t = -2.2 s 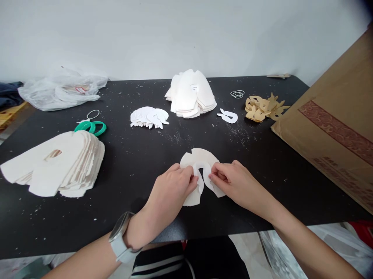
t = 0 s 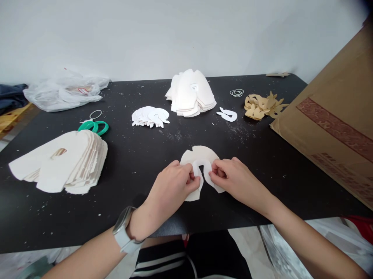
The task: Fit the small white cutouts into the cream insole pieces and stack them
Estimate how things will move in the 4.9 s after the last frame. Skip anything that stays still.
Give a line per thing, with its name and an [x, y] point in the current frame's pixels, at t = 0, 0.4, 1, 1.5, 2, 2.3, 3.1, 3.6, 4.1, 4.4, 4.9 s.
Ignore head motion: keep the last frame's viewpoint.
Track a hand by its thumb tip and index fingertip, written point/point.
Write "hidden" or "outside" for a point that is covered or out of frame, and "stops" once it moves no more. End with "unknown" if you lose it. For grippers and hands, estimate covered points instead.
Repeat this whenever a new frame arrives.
cream insole piece: [201, 159] [201, 159] [201, 160] [200, 160] [198, 163] [201, 175] [201, 193] [198, 163] [199, 159] [201, 160] [196, 192]
small white U-shaped cutout: [202, 163] [201, 163] [201, 163] [200, 163] [199, 164] [196, 167] hidden hidden hidden hidden [193, 196]
left hand: [195, 177]/[187, 186] [195, 175]/[187, 184] [196, 172]/[187, 177] [202, 184]/[201, 157] [201, 185]/[201, 157] [173, 158]/[177, 138] [161, 184]/[201, 176] [192, 179]/[190, 156] [189, 169]/[190, 149] [192, 173]/[193, 152] [167, 166]/[185, 175]
right hand: [213, 172]/[222, 180] [213, 172]/[220, 180] [214, 167]/[223, 177] [207, 177]/[198, 158] [210, 176]/[201, 152] [188, 222]/[179, 189] [242, 167]/[244, 172] [225, 172]/[229, 169] [214, 176]/[212, 161] [215, 173]/[209, 166] [231, 203]/[220, 206]

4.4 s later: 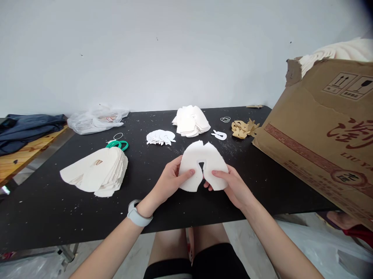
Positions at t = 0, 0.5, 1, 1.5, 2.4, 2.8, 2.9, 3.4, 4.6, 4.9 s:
cream insole piece: [202, 163] [199, 189] [200, 186] [203, 184] [206, 174] [206, 172] [206, 172] [204, 171] [205, 163] [207, 175]
small white U-shaped cutout: hidden [197, 193] [204, 190] [197, 184] [203, 171] [203, 170] [203, 170] [207, 174] hidden hidden
left hand: [196, 170]/[196, 159] [177, 170]/[191, 177] [206, 213]/[212, 198] [195, 199]/[205, 198] [202, 185]/[199, 179] [201, 179]/[199, 179] [203, 181]/[200, 179] [202, 184]/[199, 181] [200, 172]/[194, 154] [198, 167]/[202, 170]
right hand: [211, 170]/[207, 168] [226, 198]/[217, 200] [212, 184]/[211, 185] [213, 183]/[215, 189] [213, 173]/[209, 172] [208, 179]/[207, 175] [210, 179]/[206, 174] [207, 189]/[202, 174] [213, 156]/[209, 152] [211, 163]/[210, 155]

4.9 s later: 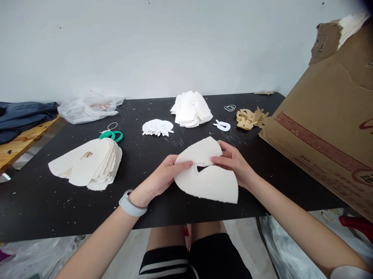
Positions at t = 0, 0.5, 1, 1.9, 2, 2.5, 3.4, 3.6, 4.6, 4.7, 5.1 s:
cream insole piece: [206, 171] [196, 169] [196, 169] [198, 168] [198, 168] [192, 183] [197, 137] [199, 138] [202, 150] [202, 149] [197, 160]
left hand: [195, 163]/[200, 166] [194, 164]/[196, 168] [198, 170]/[198, 167] [191, 156]/[198, 168] [190, 155]/[197, 169] [192, 158]/[183, 176] [187, 140]/[189, 132] [188, 140]/[192, 134] [199, 150]/[199, 152] [199, 150]/[199, 150] [196, 148]/[194, 158]
right hand: [211, 158]/[209, 149] [209, 164]/[207, 165] [206, 164]/[201, 164] [205, 164]/[204, 163] [205, 164]/[204, 165] [213, 158]/[201, 147] [213, 152]/[213, 136] [215, 149]/[213, 137] [210, 152]/[206, 146] [209, 153]/[206, 147] [203, 164]/[199, 162]

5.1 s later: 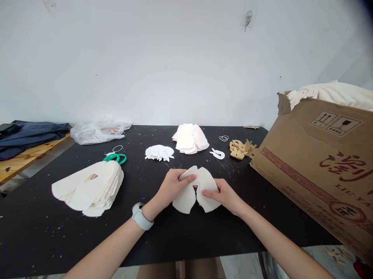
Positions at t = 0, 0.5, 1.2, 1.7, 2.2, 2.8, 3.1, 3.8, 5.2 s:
cream insole piece: [196, 187] [192, 168] [191, 135] stops
small white U-shaped cutout: [218, 154] [218, 154] [218, 154] [218, 154] [215, 153] [214, 152] [211, 157] [212, 156] [234, 151]
left hand: [196, 176]/[194, 184] [171, 160]/[172, 158] [168, 164]/[169, 162] [173, 165]/[175, 165] [176, 165]/[178, 166] [175, 164]/[178, 166] [166, 159]/[169, 153] [166, 164]/[163, 151] [206, 164]/[217, 156]
right hand: [202, 191]/[198, 189] [198, 168]/[197, 168] [201, 133]/[206, 126] [219, 148]/[218, 142] [213, 152]/[211, 146] [215, 153]/[213, 150] [217, 153]/[216, 147] [215, 154]/[212, 150] outside

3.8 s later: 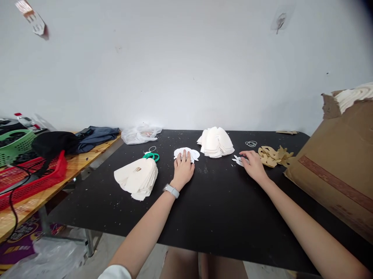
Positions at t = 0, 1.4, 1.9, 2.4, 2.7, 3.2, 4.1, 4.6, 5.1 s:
small white U-shaped cutout: [239, 160] [251, 157] stops
left hand: [193, 164]/[190, 153] [233, 167]/[245, 160] outside outside outside outside unknown

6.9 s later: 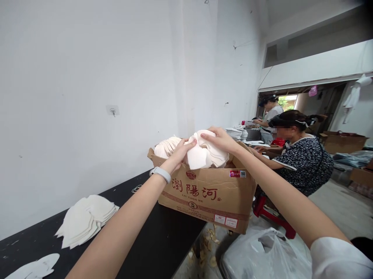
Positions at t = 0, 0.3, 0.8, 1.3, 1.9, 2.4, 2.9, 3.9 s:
bundle of cream insole pieces: [206, 151] [204, 153] [200, 160] [193, 160] stops
bundle of cream insole pieces: [167, 147] [167, 147] [167, 147] [167, 147] [163, 148] [161, 149] [158, 148] [162, 153]
left hand: [198, 141]/[196, 141] [198, 143]/[199, 147] [189, 164]/[193, 164] [165, 212]/[171, 212] [161, 223]/[166, 226] stops
right hand: [201, 136]/[204, 139] [200, 136]/[204, 144] [199, 160]/[204, 161] [193, 153]/[195, 152] unknown

